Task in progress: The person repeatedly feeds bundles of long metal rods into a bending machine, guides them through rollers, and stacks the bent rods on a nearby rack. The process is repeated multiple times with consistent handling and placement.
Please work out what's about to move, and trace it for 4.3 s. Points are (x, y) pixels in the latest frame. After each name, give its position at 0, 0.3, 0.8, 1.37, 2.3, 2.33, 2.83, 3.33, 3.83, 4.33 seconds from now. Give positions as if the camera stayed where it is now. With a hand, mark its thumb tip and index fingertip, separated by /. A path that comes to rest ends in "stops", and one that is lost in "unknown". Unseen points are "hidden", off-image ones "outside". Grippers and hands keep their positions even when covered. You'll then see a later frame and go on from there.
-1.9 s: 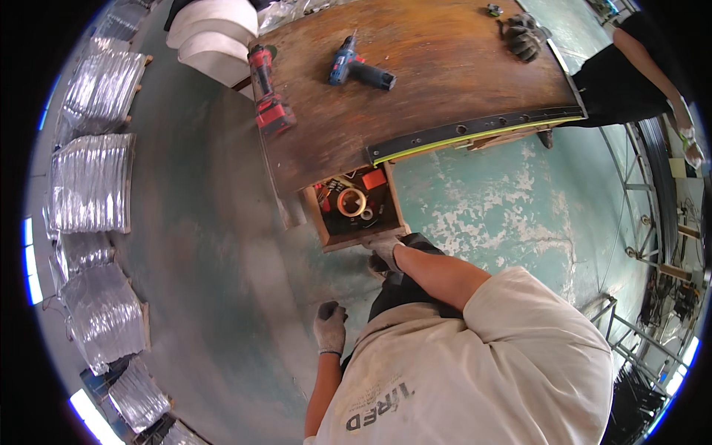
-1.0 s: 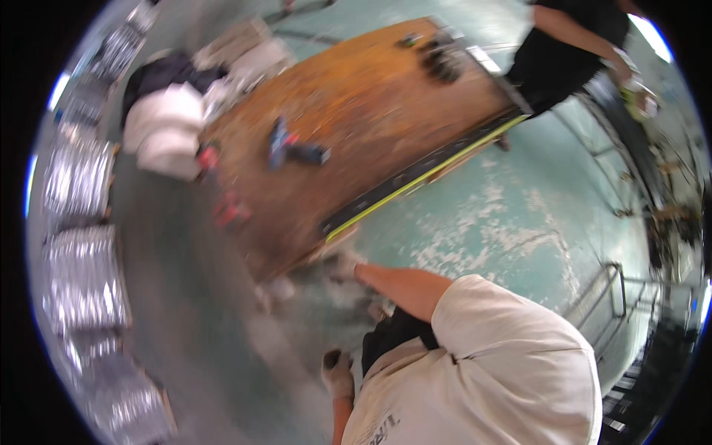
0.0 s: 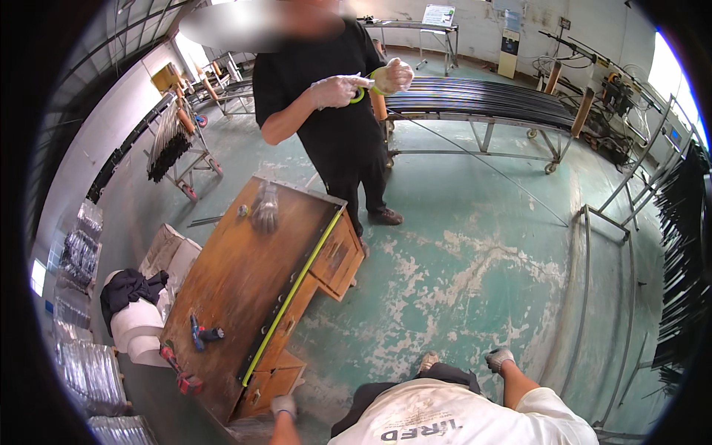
single long metal rod: (485, 165) (485, 165) (485, 165) (485, 165) (485, 165) (485, 165) (498, 177) (528, 141) (558, 113) (579, 82)
left hand: (292, 394)/(294, 394) (372, 358)/(373, 357) (417, 248)/(416, 251) (456, 221)/(452, 223) (468, 166)/(466, 169) (466, 163)/(464, 166) (498, 177)/(495, 182) (510, 123)/(513, 129) (502, 66)/(506, 69) (519, 58)/(524, 60)
right hand: (487, 356)/(488, 359) (505, 306)/(505, 307) (535, 325)/(534, 327) (552, 262)/(551, 266) (531, 173)/(531, 178) (527, 173)/(527, 177) (498, 178)/(498, 178) (520, 128)/(518, 131) (570, 118)/(571, 119) (608, 91)/(611, 90)

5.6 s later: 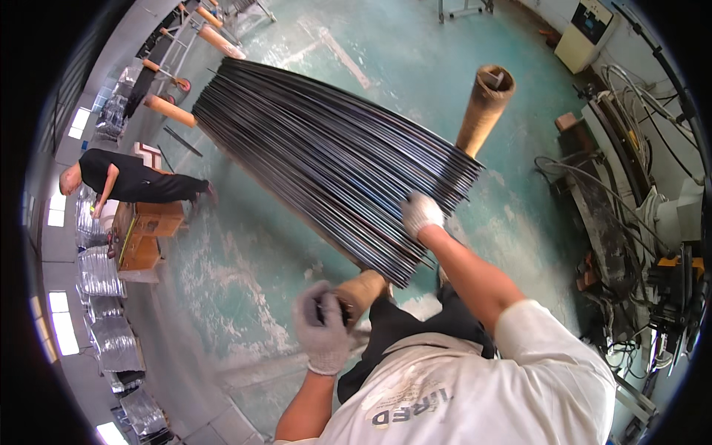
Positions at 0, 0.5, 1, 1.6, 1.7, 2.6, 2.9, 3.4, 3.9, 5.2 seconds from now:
bundle of dark metal rods: hidden hidden hidden (364, 116) (364, 119) (411, 223) (470, 287) (579, 309) (646, 294) (674, 306)
left hand: (329, 294)/(326, 287) (327, 303)/(320, 294) (324, 302)/(317, 297) (325, 308)/(314, 300) (326, 303)/(319, 295) (428, 232)/(437, 237) (487, 265)/(491, 273) (628, 246)/(627, 246) (685, 173)/(681, 174) (666, 160)/(664, 167)
right hand: (404, 201)/(409, 205) (418, 203)/(420, 198) (434, 156)/(440, 149) (419, 171)/(427, 172) (417, 169)/(423, 174) (518, 364)/(532, 364) (550, 397)/(555, 399) (600, 393)/(602, 388) (651, 364)/(652, 359) (680, 319)/(679, 316)

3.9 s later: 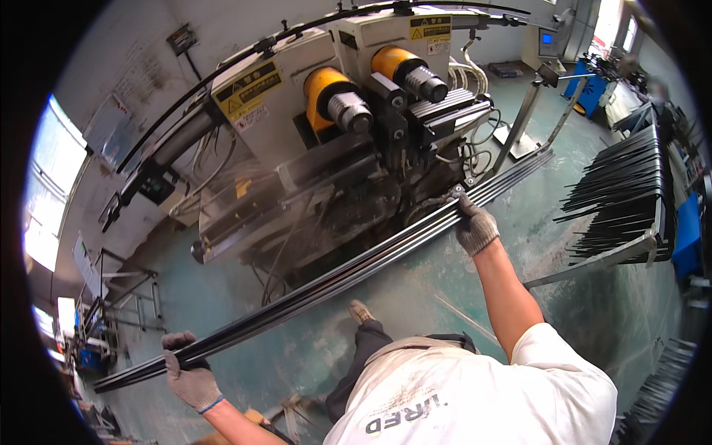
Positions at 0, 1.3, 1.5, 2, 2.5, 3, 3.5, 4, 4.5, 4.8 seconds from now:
bundle of dark metal rods: (350, 273) (389, 146) (394, 149) (391, 119) (390, 112) (274, 115) (273, 109) (387, 109) stops
left hand: (165, 354)/(171, 340) (211, 223)/(221, 220) (239, 199)/(251, 197) (227, 209)/(237, 204) (213, 225)/(220, 216) (152, 277)/(158, 268) (152, 279)/(161, 274) (240, 279)/(253, 272) (267, 247)/(273, 244) (241, 232)/(253, 226)
right hand: (464, 196)/(457, 195) (406, 124)/(403, 127) (412, 128)/(405, 133) (438, 169)/(436, 174) (411, 192)/(411, 197) (425, 258)/(426, 262) (420, 258)/(424, 265) (414, 221)/(418, 222) (419, 220)/(423, 223) (414, 179)/(418, 179)

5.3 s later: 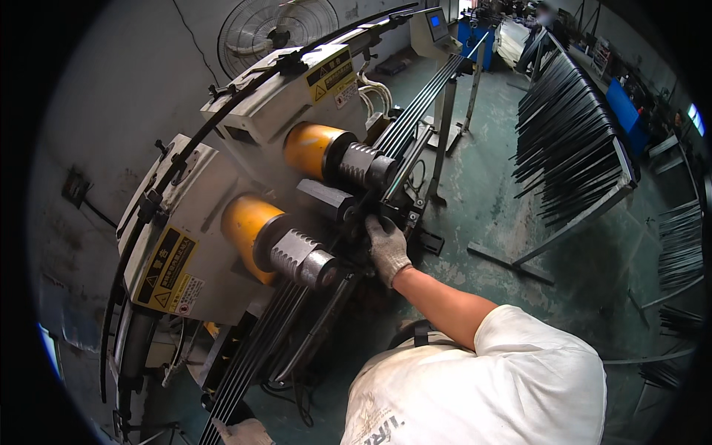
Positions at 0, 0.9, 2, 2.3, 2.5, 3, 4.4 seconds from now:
bundle of dark metal rods: (347, 217) (347, 220) (349, 236) (341, 236) (343, 234) (339, 232) (345, 234)
left hand: (216, 419)/(215, 403) (72, 307)/(82, 286) (154, 172)/(142, 176) (130, 178)/(134, 156) (111, 141)/(119, 126) (121, 184)/(125, 172) (150, 196)/(148, 188)
right hand: (370, 216)/(367, 216) (337, 193)/(335, 191) (342, 194)/(338, 190) (342, 194)/(337, 192) (342, 193)/(339, 194) (342, 191)/(339, 191) (348, 211)/(344, 208)

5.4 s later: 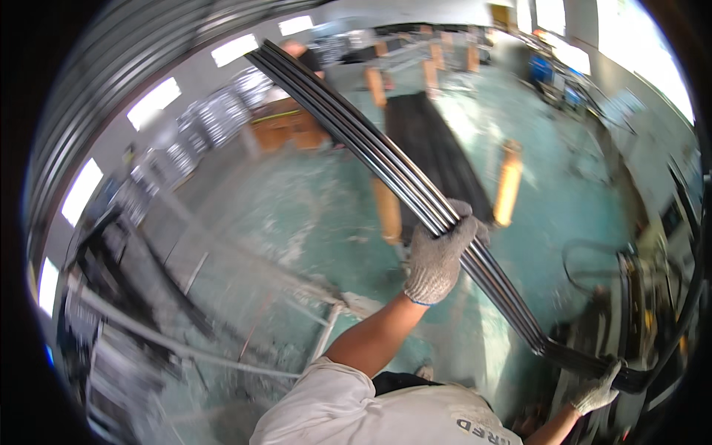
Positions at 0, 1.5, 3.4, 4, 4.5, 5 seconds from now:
bundle of dark metal rods: (584, 365) (72, 240) (102, 220) (111, 212) hidden hidden
left hand: (471, 221)/(468, 208) (100, 309)/(94, 318) (131, 303)/(127, 310) (132, 309)/(126, 311) (220, 363)/(223, 365) (339, 183)/(338, 179)
right hand: (621, 362)/(616, 357) (87, 219)/(88, 217) (104, 222)/(100, 216) (211, 301)/(212, 291) (392, 281)/(404, 277) (460, 221)/(484, 213)

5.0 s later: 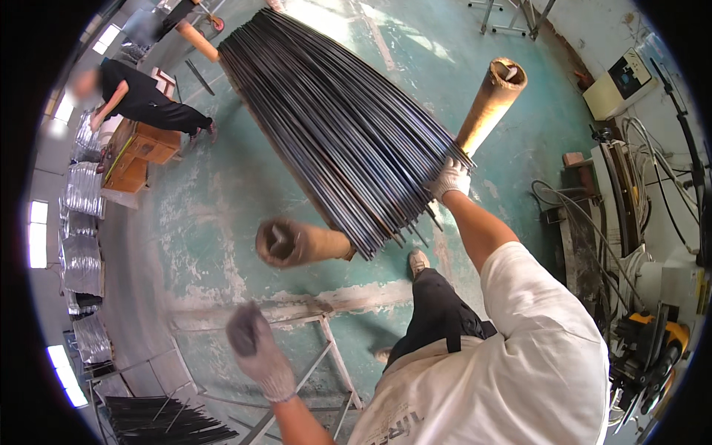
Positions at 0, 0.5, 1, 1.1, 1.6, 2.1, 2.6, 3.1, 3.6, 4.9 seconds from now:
bundle of dark metal rods: hidden hidden hidden (353, 98) (344, 104) (367, 136) (463, 250) (585, 344) (638, 362) (645, 369)
left hand: (257, 320)/(248, 310) (265, 204)/(267, 211) (265, 205)/(267, 212) (266, 204)/(268, 211) (283, 204)/(280, 199) (401, 214)/(401, 218) (464, 209)/(469, 219) (629, 262)/(626, 259) (693, 220)/(688, 221) (666, 205)/(661, 212)
right hand: (427, 185)/(454, 157) (432, 165)/(446, 161) (431, 176)/(434, 176) (431, 181)/(432, 179) (409, 188)/(416, 194) (454, 281)/(470, 285) (509, 408)/(512, 409) (558, 408)/(562, 401) (604, 412)/(605, 407) (642, 376)/(642, 375)

